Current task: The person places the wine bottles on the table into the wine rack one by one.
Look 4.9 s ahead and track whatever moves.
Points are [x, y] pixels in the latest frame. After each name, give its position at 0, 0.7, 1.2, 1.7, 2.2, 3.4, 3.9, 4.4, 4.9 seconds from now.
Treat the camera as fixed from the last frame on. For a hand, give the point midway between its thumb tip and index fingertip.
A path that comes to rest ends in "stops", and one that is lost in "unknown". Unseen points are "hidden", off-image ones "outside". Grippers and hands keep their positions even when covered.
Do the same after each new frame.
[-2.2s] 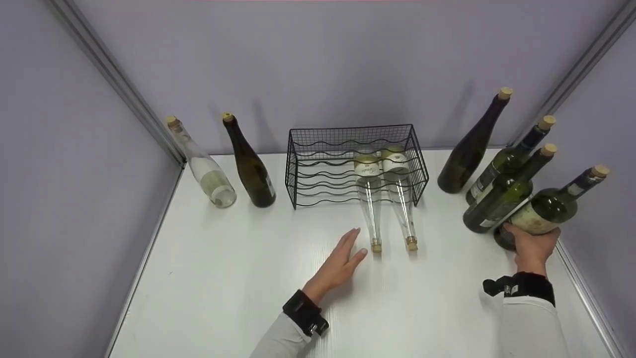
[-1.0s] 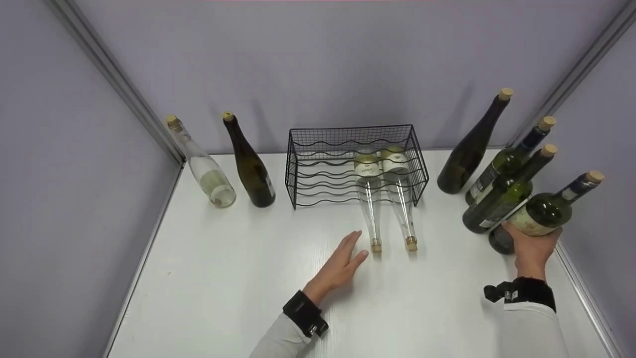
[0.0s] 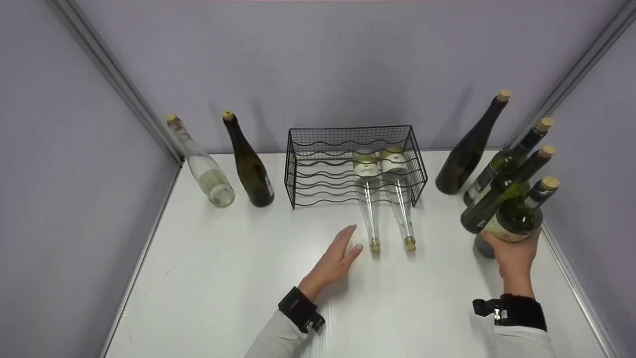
green wine bottle with cream label and blue neck foil: [513, 220] [459, 221] [437, 227] [423, 235] [416, 242] [396, 238] [378, 232] [355, 227] [332, 225]
left hand: [357, 234] [362, 213] [365, 207] [371, 212] [381, 244] [367, 255] [348, 252] [325, 250] [303, 251]
right hand: [505, 222] [462, 228] [444, 231] [431, 235] [424, 238] [411, 234] [411, 227] [403, 227] [388, 230]

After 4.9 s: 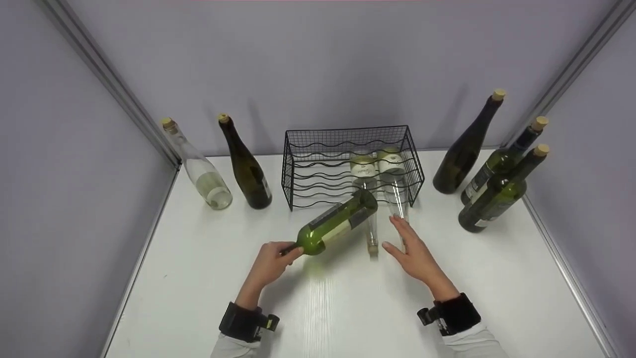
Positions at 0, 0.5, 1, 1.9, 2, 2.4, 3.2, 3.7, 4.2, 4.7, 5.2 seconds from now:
green wine bottle with cream label and blue neck foil: [330, 226] [320, 227] [317, 222] [326, 206] [327, 205] [331, 202] [336, 195] [335, 191] stops
left hand: [301, 253] [293, 252] [293, 250] [314, 236] [316, 234] [323, 230] [333, 225] [336, 220] stops
right hand: [386, 230] [372, 235] [370, 237] [361, 239] stops

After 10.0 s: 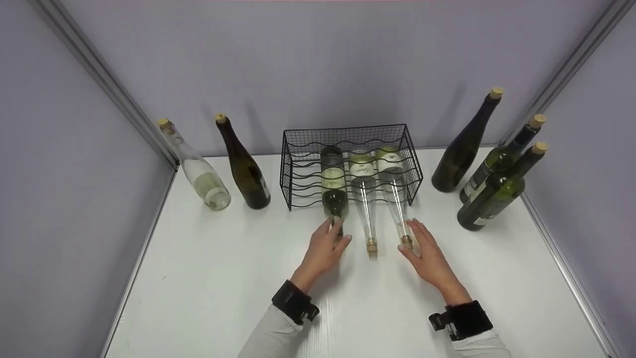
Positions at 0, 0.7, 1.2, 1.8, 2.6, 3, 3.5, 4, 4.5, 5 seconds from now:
green wine bottle with dark back label and bare neck: [496, 196] [496, 196] [496, 196] [497, 193] [496, 198] [487, 204] [468, 211] [435, 222] [421, 230] [415, 231]
left hand: [345, 226] [365, 235] [376, 237] [377, 235] [377, 237] [372, 235] [365, 230] [361, 221] [369, 229] [384, 245]
right hand: [404, 233] [458, 225] [493, 208] [490, 197] [488, 202] [481, 207] [465, 215] [441, 220] [425, 223] [417, 227]

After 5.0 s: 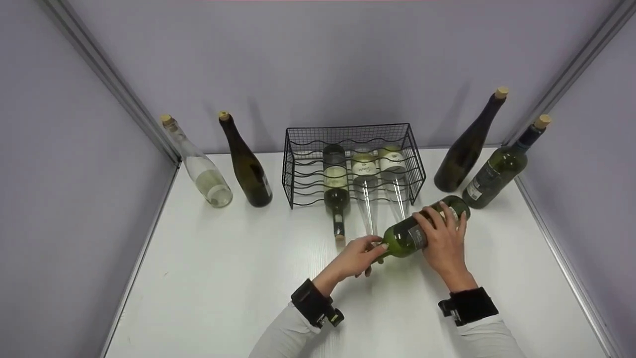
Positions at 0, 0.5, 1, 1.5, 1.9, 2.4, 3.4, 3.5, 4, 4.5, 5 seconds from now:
green wine bottle with dark back label and bare neck: [417, 231] [413, 231] [399, 223] [379, 217] [363, 215] [337, 215] [301, 227] [296, 227] [285, 224] [288, 220] [297, 209]
left hand: [386, 245] [383, 256] [369, 252] [350, 247] [334, 247] [309, 247] [268, 254] [262, 254] [257, 253] [265, 250] [282, 242]
right hand: [419, 227] [415, 228] [409, 223] [409, 218] [406, 219] [397, 222] [390, 224] [390, 224] unknown

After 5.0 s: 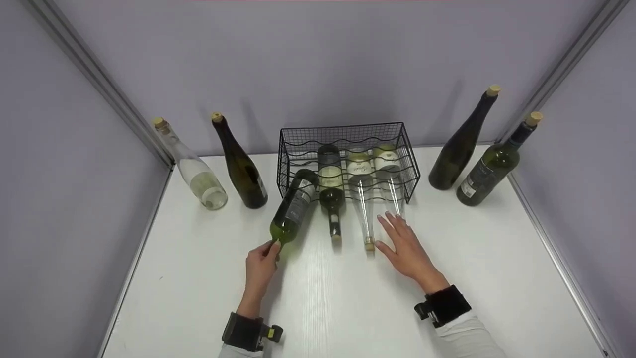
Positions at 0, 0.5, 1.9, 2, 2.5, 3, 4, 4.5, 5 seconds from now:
green wine bottle with dark back label and bare neck: [292, 210] [297, 202] [302, 190] stops
left hand: [278, 243] [291, 236] [302, 217] [302, 215] stops
right hand: [376, 230] [366, 232] [349, 237] unknown

